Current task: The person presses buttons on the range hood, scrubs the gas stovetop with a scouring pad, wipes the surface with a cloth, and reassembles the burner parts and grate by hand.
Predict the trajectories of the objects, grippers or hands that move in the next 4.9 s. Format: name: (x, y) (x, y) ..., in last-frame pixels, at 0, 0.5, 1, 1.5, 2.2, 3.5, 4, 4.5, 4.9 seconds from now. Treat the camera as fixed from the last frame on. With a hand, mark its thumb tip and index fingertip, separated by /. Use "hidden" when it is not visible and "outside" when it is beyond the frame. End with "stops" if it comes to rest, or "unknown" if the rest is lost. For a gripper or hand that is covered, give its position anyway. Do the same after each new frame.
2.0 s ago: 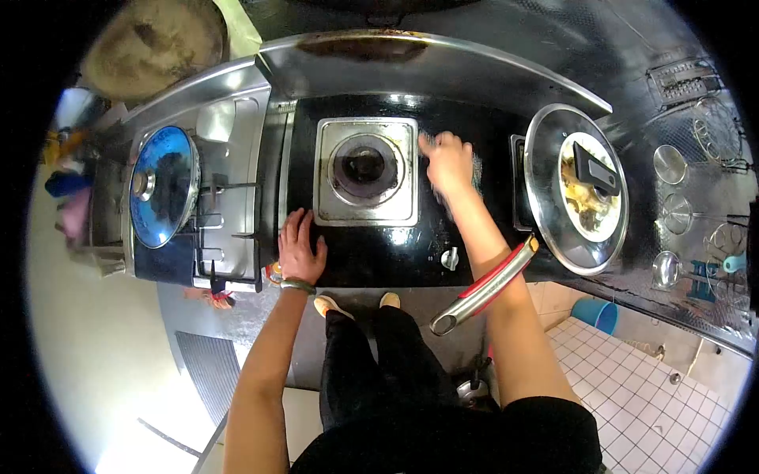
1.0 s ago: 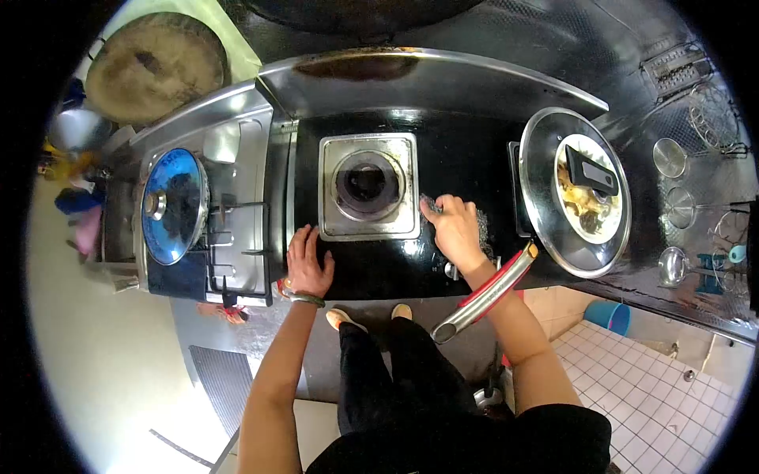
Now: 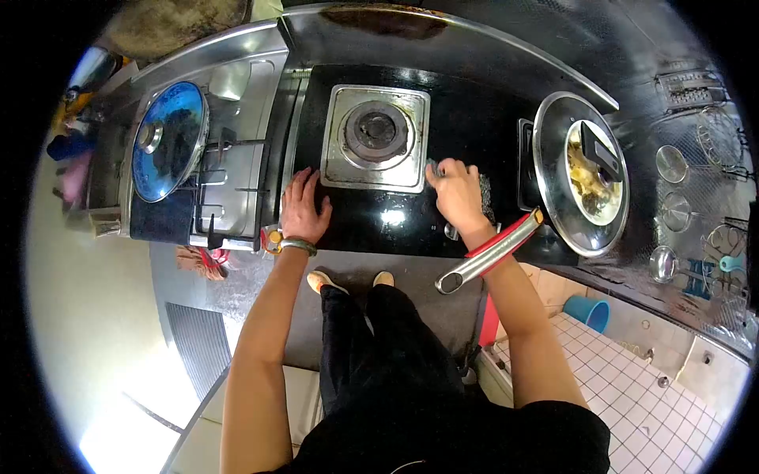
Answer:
gray metallic scouring pad: (482, 193) (467, 191) (433, 200) (445, 201) (428, 172) (363, 211) (338, 216) (337, 184) (346, 102)
left hand: (324, 198)/(316, 171) (325, 199)/(315, 172) (316, 199)/(314, 173) (313, 201)/(314, 175) (311, 200)/(311, 175) (306, 201)/(298, 173) (310, 212)/(300, 180) stops
right hand: (444, 181)/(428, 168) (431, 205)/(412, 199) (386, 202)/(360, 194) (400, 200)/(374, 196) (433, 178)/(408, 168) (320, 187)/(322, 180) (321, 158)/(331, 147) (322, 126)/(335, 118) (332, 69)/(330, 58)

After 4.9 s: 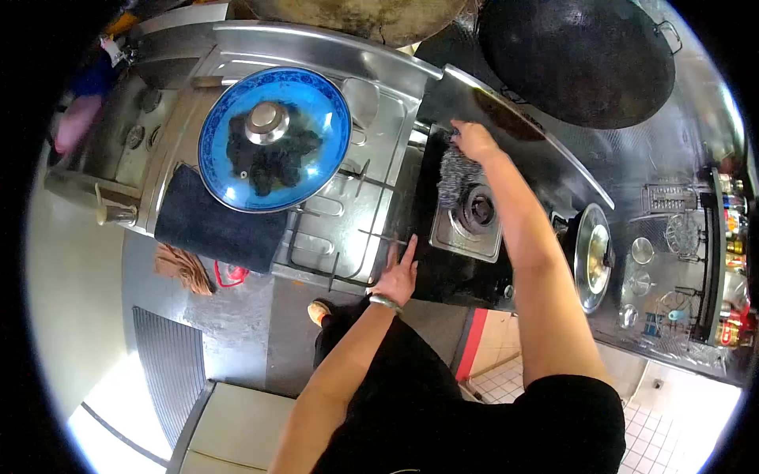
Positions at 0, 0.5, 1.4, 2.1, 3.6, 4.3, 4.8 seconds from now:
gray metallic scouring pad: (455, 173) (512, 170) (498, 175) (498, 154) (517, 196) (514, 181) (509, 172)
right hand: (455, 140)/(451, 125) (510, 137)/(498, 123) (471, 158)/(474, 154) (462, 154)/(464, 152) (488, 167)/(492, 165) (475, 169)/(478, 163) (467, 165)/(469, 159)

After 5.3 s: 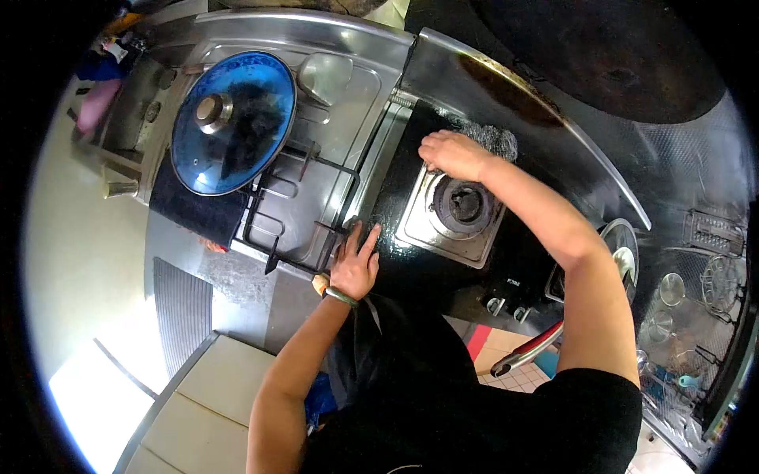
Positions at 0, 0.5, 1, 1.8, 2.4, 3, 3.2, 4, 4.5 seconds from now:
gray metallic scouring pad: (487, 141) (499, 142) (508, 157) (494, 129) (494, 135) (506, 141) (519, 154) (494, 145) (491, 136)
right hand: (436, 159)/(431, 153) (441, 143)/(445, 135) (455, 145)/(461, 142) (436, 154)/(432, 147) (452, 163)/(441, 161) (462, 161)/(460, 152) (468, 167)/(467, 161) (448, 172)/(445, 169) (447, 174)/(444, 171)

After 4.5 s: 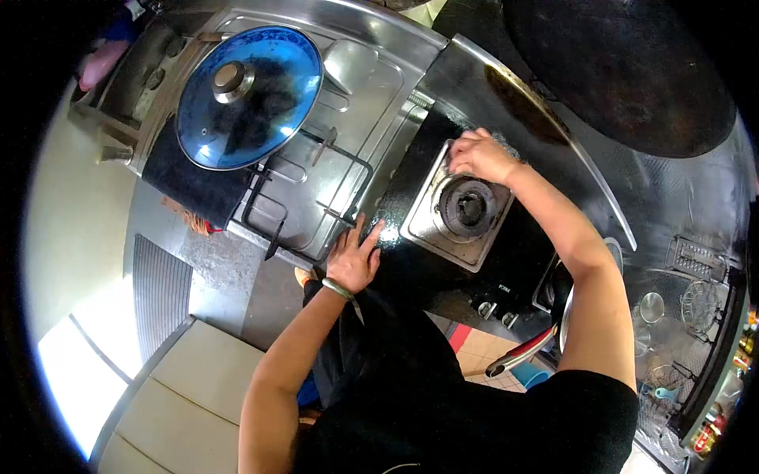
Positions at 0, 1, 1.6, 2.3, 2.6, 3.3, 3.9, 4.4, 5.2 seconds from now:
gray metallic scouring pad: (503, 147) (512, 155) (519, 213) (521, 235) (502, 253) (465, 302) (459, 284) (409, 304) (185, 297)
dark blue cloth: (192, 186) (192, 186) (192, 186) (192, 186) (192, 186) (192, 186) (192, 186) (192, 186) (169, 220)
left hand: (376, 252)/(382, 220) (376, 252)/(382, 219) (374, 252)/(381, 220) (376, 252)/(383, 219) (376, 251)/(382, 219) (379, 250)/(384, 218) (378, 249)/(384, 218) (408, 311)/(408, 269) (185, 294)/(178, 284)
right hand: (456, 177)/(453, 174) (453, 176)/(453, 175) (487, 179)/(486, 179) (498, 194)/(498, 192) (502, 203)/(504, 200) (440, 246)/(439, 243) (425, 238)/(420, 234) (427, 281)/(430, 273) (189, 237)/(197, 230)

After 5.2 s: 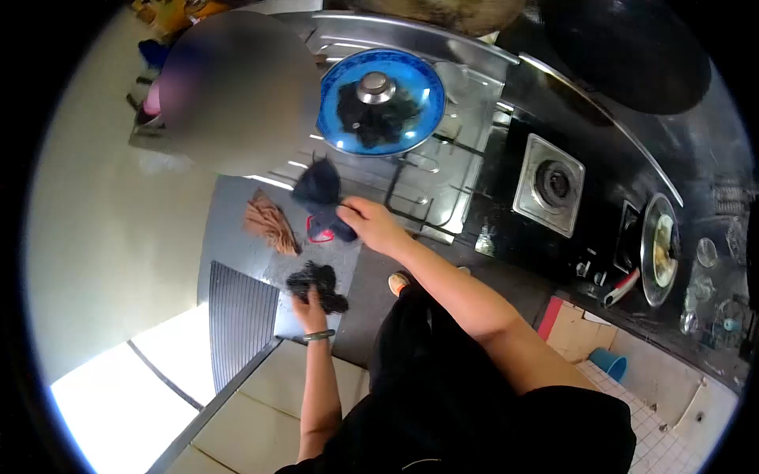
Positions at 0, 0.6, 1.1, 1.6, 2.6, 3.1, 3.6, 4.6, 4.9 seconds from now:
gray metallic scouring pad: (317, 286) (320, 163) (321, 166) (309, 159) stops
dark blue cloth: (323, 198) (533, 251) (519, 165) (519, 128) (572, 149) (605, 181) (592, 246) (572, 202) (581, 215)
left hand: (312, 286)/(302, 277) (329, 187)/(315, 161) (327, 194)/(321, 170) (327, 184)/(329, 160) (324, 190)/(325, 165) stops
right hand: (344, 214)/(346, 211) (488, 261)/(493, 246) (492, 150)/(502, 136) (529, 128)/(522, 113) (540, 129)/(540, 126) (589, 169)/(590, 162) (571, 241)/(574, 229) (580, 205)/(580, 198) (575, 164)/(573, 166)

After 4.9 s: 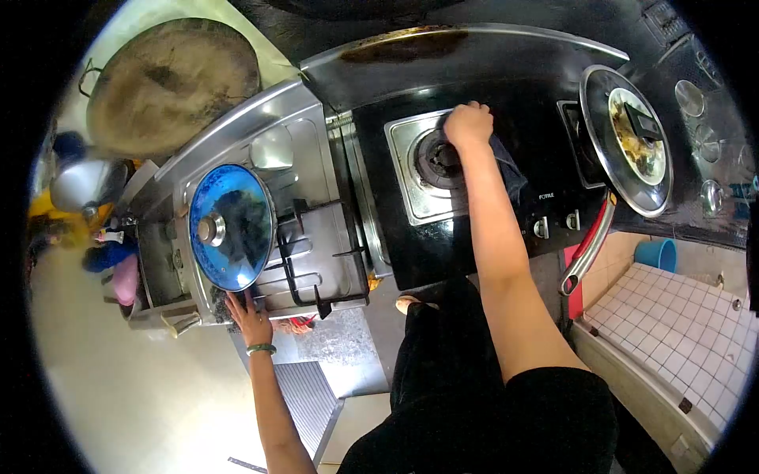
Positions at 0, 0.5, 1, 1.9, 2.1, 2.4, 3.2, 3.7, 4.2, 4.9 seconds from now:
dark blue cloth: (504, 166) (454, 125) (415, 171) (471, 192) (468, 196) (400, 215) (500, 173) (501, 151) (500, 181) (435, 202)
left hand: (260, 310)/(244, 288) (261, 305)/(244, 285) (261, 306)/(243, 283) (259, 305)/(243, 283) (260, 306)/(243, 283) (260, 304)/(244, 283) (260, 303)/(243, 283) (261, 305)/(244, 283) (260, 303)/(244, 282) (239, 307)/(233, 295)
right hand: (457, 115)/(461, 117) (391, 150)/(396, 148) (437, 231)/(436, 223) (490, 198)/(490, 185) (464, 213)/(475, 195) (406, 233)/(414, 216) (486, 187)/(489, 172) (506, 154)/(512, 138) (496, 194)/(497, 184) (438, 211)/(438, 200)

